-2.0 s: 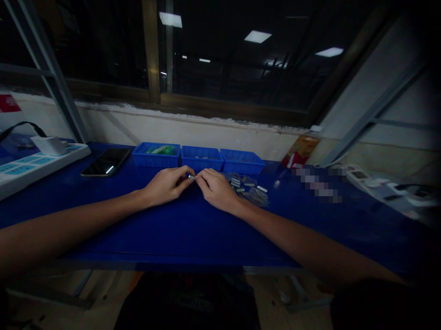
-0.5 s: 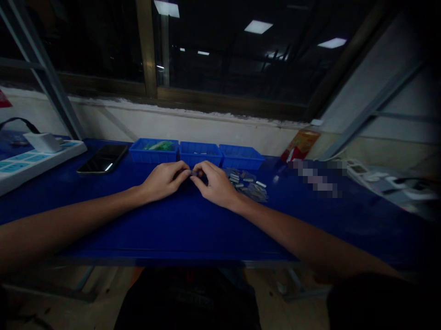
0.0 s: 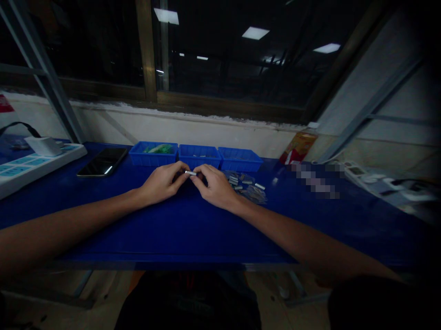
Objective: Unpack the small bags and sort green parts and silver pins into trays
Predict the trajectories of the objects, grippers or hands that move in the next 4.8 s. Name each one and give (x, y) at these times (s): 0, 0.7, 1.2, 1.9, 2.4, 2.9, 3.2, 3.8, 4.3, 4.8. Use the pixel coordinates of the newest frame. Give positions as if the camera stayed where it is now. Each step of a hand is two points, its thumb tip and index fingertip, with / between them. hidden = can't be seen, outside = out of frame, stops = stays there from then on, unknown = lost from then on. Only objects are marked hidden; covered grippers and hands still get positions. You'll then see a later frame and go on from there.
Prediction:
small clear bag with silver pin: (191, 173) (194, 178) (221, 154) hidden hidden hidden hidden hidden hidden hidden
left hand: (187, 174)/(188, 172) (191, 176)/(190, 178) (198, 202)/(206, 186) (195, 196)/(196, 188) (183, 176)/(184, 171) (186, 174)/(191, 175) (187, 180)/(193, 178) (187, 179)/(189, 179) (185, 177)/(188, 178) (186, 178)/(188, 176)
right hand: (193, 176)/(193, 175) (194, 182)/(196, 177) (219, 153)/(222, 154) (208, 187)/(209, 177) (203, 182)/(202, 174) (192, 182)/(193, 182) (193, 180)/(195, 186) (192, 182)/(192, 181) stops

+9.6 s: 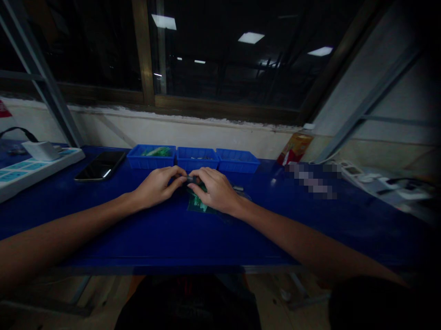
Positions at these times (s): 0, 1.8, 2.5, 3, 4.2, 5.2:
small clear bag with thin metal pin: hidden (193, 180) (193, 177) (190, 181) (188, 172) (193, 171)
left hand: (185, 179)/(187, 178) (187, 197)/(195, 187) (187, 180)/(186, 165) (189, 178)/(186, 170) (187, 181)/(185, 185) (183, 177)/(182, 180)
right hand: (190, 185)/(189, 179) (199, 182)/(192, 178) (197, 180)/(197, 181) (197, 184)/(194, 187) (194, 176)/(193, 180) (194, 176)/(194, 180)

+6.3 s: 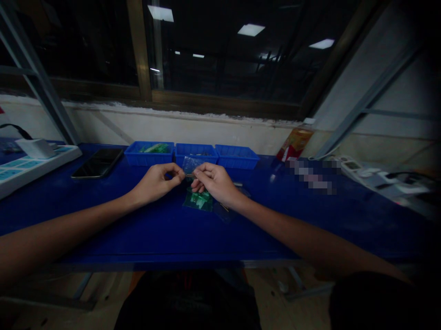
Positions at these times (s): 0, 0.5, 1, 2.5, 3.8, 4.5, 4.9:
left hand: (184, 177)/(184, 179) (185, 177)/(185, 181) (183, 178)/(184, 181) (185, 191)/(188, 186) (186, 173)/(184, 173) (191, 179)/(188, 183) (189, 178)/(184, 183)
right hand: (193, 171)/(194, 175) (193, 174)/(195, 179) (194, 173)/(196, 175) (205, 178)/(205, 172) (200, 181)/(195, 177) (195, 176)/(196, 168) (193, 180)/(197, 183)

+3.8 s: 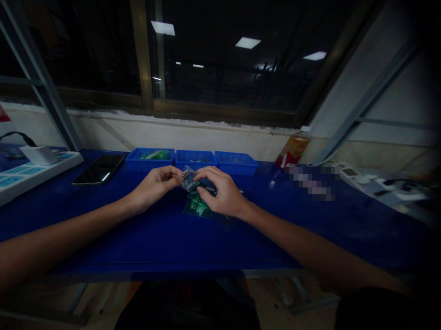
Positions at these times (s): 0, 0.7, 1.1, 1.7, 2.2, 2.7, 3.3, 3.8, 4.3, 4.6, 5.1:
small clear bag with thin metal pin: (189, 180) (193, 178) (192, 180) (189, 183) (188, 183) (189, 182) (190, 190) (191, 183) (188, 177) (190, 183) (192, 187)
left hand: (186, 180)/(183, 180) (191, 186)/(188, 189) (189, 184)/(184, 190) (189, 186)/(184, 185) (190, 186)/(187, 192) (189, 187)/(185, 191) (182, 184)/(191, 184) (181, 167)/(185, 188) (187, 182)/(185, 187) (192, 186)/(187, 187) (190, 183)/(188, 188)
right hand: (200, 187)/(194, 183) (195, 183)/(196, 175) (192, 187)/(196, 189) (191, 186)/(190, 187) (192, 186)/(198, 195) (192, 190)/(192, 186) (189, 186)/(189, 195) (199, 183)/(201, 187) (195, 187)/(194, 175) (193, 185)/(194, 188) (201, 187)/(193, 188)

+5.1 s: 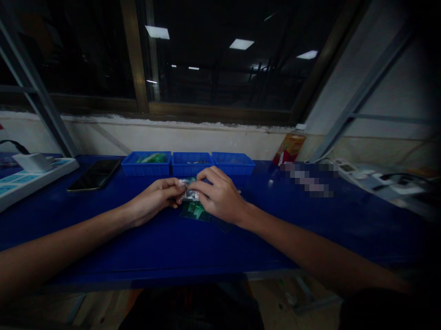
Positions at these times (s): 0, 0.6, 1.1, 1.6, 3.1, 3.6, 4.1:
small clear bag with thin metal pin: (189, 190) (188, 190) (203, 167) hidden hidden hidden hidden
left hand: (187, 186)/(185, 191) (180, 189)/(183, 188) (186, 199)/(193, 192) (190, 210)/(196, 201) (186, 185)/(187, 188) (186, 184)/(184, 191) (185, 185)/(184, 191)
right hand: (199, 189)/(191, 191) (188, 187)/(189, 181) (216, 165)/(210, 167) (220, 169)/(222, 165) (193, 185)/(195, 189) (194, 181)/(196, 191) (195, 181)/(197, 181)

